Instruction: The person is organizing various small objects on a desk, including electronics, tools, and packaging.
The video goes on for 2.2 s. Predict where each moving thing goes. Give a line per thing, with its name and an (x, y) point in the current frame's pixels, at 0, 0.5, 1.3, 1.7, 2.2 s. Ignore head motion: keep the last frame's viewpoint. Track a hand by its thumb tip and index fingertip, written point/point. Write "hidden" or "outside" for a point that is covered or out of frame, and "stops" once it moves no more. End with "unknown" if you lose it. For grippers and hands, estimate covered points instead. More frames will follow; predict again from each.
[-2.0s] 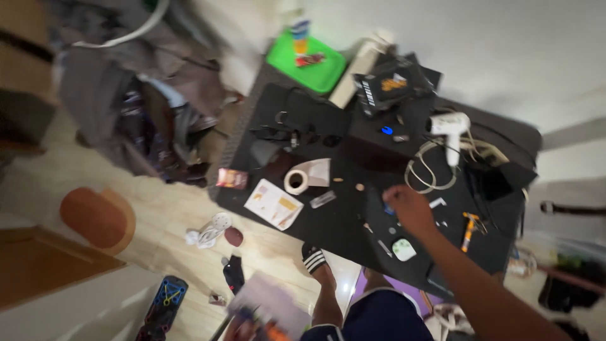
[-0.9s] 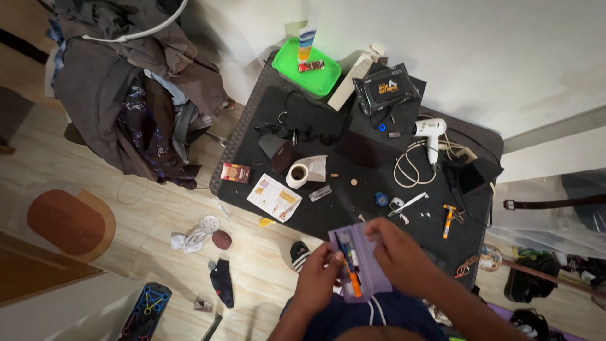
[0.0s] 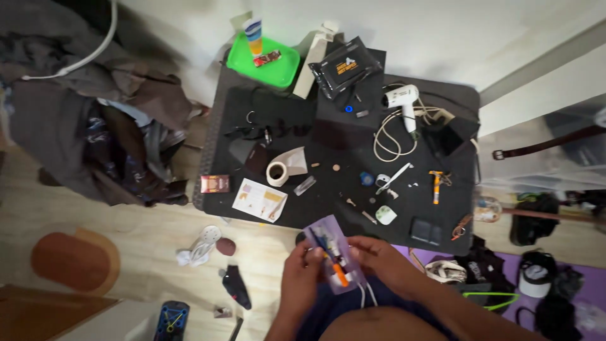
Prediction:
translucent purple pen case: (333, 253) (337, 255) (345, 246) (345, 253) (357, 258)
left hand: (319, 252)/(322, 248) (334, 259)/(333, 246) (340, 255)/(335, 235) (329, 251)/(336, 248) (354, 277)/(337, 246)
right hand: (353, 251)/(340, 246) (344, 261)/(342, 245) (357, 265)/(351, 245) (360, 265)/(352, 249) (381, 258)/(372, 235)

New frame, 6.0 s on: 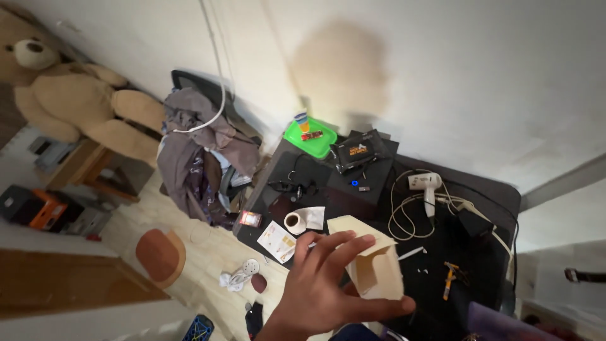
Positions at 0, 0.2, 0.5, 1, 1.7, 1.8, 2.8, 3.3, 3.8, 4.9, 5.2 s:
translucent purple pen case: hidden (500, 325) (506, 322) outside outside outside outside hidden hidden hidden hidden
long cream cardboard box: (367, 260) (383, 293) (413, 323) outside outside outside outside outside outside outside outside
left hand: (385, 304)/(404, 308) (385, 317)/(431, 327) (376, 330)/(426, 329) outside outside outside outside outside outside outside outside

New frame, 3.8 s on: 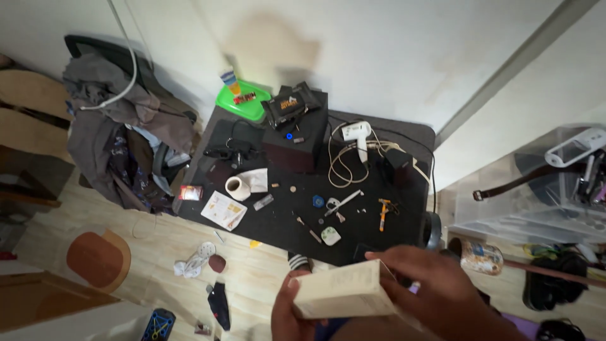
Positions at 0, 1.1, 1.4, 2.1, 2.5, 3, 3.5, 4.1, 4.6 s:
long cream cardboard box: (343, 290) (337, 283) (343, 297) (343, 309) (343, 316) (348, 323) (346, 324) (357, 328) (335, 300)
left hand: (291, 277)/(308, 271) (283, 278)/(305, 271) (290, 276)/(309, 273) (295, 276)/(313, 279) (299, 281)/(315, 284) (304, 284)/(323, 291) (302, 289)/(319, 298) (304, 295)/(317, 304) (289, 303)/(299, 301)
right hand: (377, 283)/(368, 253) (419, 314)/(394, 251) (394, 304)/(371, 275) (390, 310)/(388, 294) (405, 340)/(390, 323) outside/(404, 338) outside/(395, 336) outside/(391, 318) (363, 277)/(342, 248)

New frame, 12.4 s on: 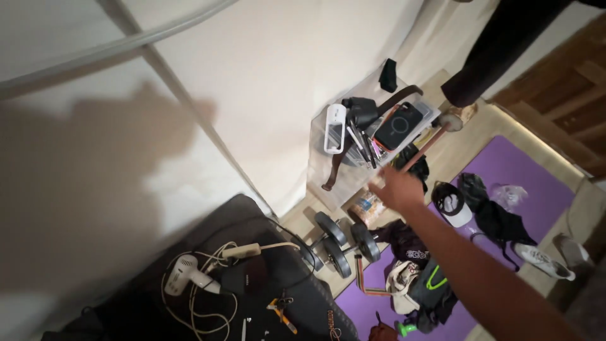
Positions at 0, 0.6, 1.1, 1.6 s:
slim white pen: (365, 146) (372, 136) (259, 311) outside
right hand: (368, 187)/(382, 178) (379, 150)/(390, 149) (295, 321)/(304, 321) outside

